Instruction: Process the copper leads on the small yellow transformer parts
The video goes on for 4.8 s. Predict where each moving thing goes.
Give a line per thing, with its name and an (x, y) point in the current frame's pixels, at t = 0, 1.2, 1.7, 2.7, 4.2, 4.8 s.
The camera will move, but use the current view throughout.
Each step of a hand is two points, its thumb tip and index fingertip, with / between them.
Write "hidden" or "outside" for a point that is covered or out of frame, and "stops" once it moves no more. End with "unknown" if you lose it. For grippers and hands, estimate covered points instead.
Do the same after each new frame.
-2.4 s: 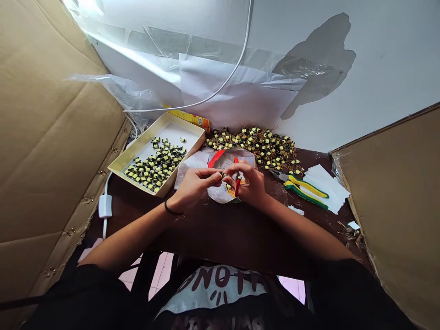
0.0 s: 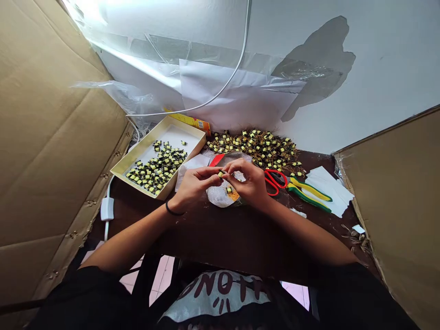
small yellow transformer: (222, 174) (222, 177) (223, 177) (221, 180) (199, 151) hidden
left hand: (225, 177)/(225, 170) (224, 177)/(226, 171) (225, 179)/(227, 171) (225, 185)/(226, 176) (198, 156)/(200, 150) (161, 144)/(164, 143)
right hand: (225, 173)/(229, 177) (222, 179)/(227, 182) (223, 178)/(226, 171) (223, 180)/(226, 173) (245, 154)/(240, 151) (229, 177)/(226, 174)

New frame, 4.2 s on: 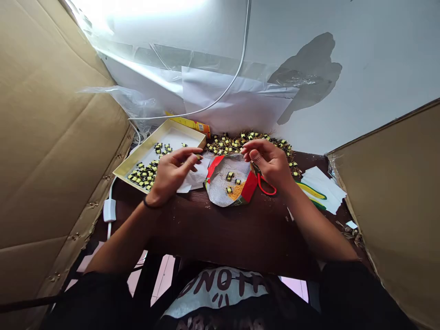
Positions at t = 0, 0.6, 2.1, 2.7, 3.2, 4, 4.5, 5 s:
small yellow transformer: (230, 176) (228, 175) (228, 174) (224, 174) (224, 174) (222, 173) stops
left hand: (201, 158)/(203, 152) (164, 146)/(167, 145) (228, 177)/(223, 174) (226, 175)/(222, 172) (225, 175)/(225, 171) (223, 173)/(222, 168) stops
right hand: (245, 155)/(240, 153) (229, 178)/(226, 175) (231, 162)/(220, 169) (223, 172)/(226, 176) (225, 169)/(228, 174) (232, 164)/(227, 174) (223, 181)/(226, 182) (227, 172)/(229, 174)

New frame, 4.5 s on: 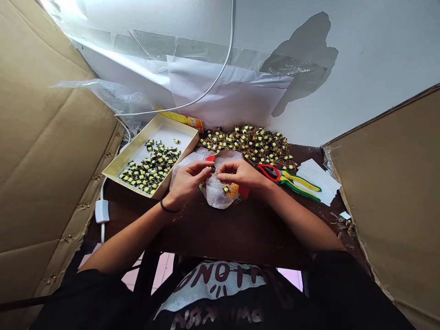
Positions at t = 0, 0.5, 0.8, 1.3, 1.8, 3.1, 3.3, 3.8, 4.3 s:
left hand: (214, 170)/(214, 165) (212, 169)/(212, 165) (211, 169)/(212, 166) (215, 171)/(217, 167) (218, 171)/(218, 169) (219, 173)/(217, 177) (219, 174)/(218, 178) (214, 167)/(212, 167) (213, 166)/(210, 166)
right hand: (215, 178)/(219, 179) (219, 169)/(221, 170) (219, 169)/(219, 171) (216, 172)/(218, 177) (216, 172)/(218, 174) (217, 170)/(220, 175) (218, 170)/(220, 175) (224, 157)/(221, 160) (214, 173)/(218, 171)

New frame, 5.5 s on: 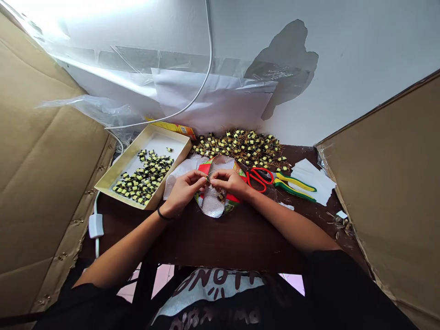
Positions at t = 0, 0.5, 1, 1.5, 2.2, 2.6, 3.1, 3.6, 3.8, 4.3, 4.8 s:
right hand: (208, 183)/(211, 184) (211, 186)/(214, 184) (209, 180)/(212, 182) (212, 171)/(215, 175) (205, 175)/(211, 182) (208, 171)/(216, 180) (209, 176)/(209, 174) (207, 176)/(209, 177) (205, 178)/(211, 179) (207, 178)/(213, 177) (210, 167)/(211, 176)

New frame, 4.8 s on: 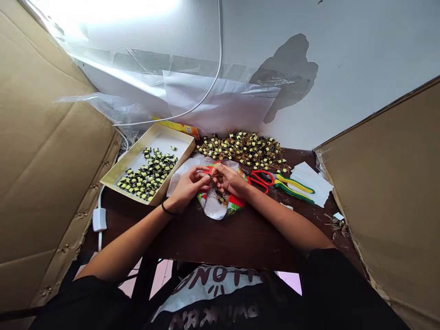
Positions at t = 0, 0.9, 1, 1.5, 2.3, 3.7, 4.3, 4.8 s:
right hand: (214, 165)/(214, 174) (216, 168)/(218, 174) (212, 174)/(214, 177) (211, 175)/(213, 178) stops

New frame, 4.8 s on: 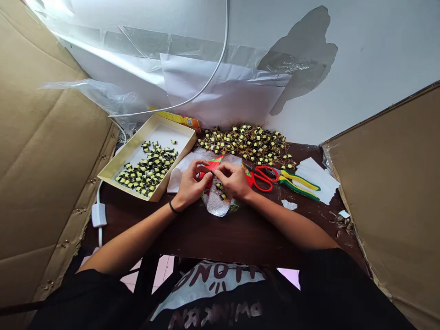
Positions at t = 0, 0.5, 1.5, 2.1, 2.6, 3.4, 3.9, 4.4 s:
small yellow transformer: (212, 174) (211, 172) (214, 172) (214, 174) (214, 173) (211, 173) (203, 167) (211, 175)
left hand: (216, 174)/(208, 167) (213, 170)/(205, 162) (216, 171)/(208, 163) (217, 173)/(209, 165) (216, 172)/(208, 165) (214, 172)/(205, 164) (206, 166)/(198, 160) (212, 173)/(207, 164)

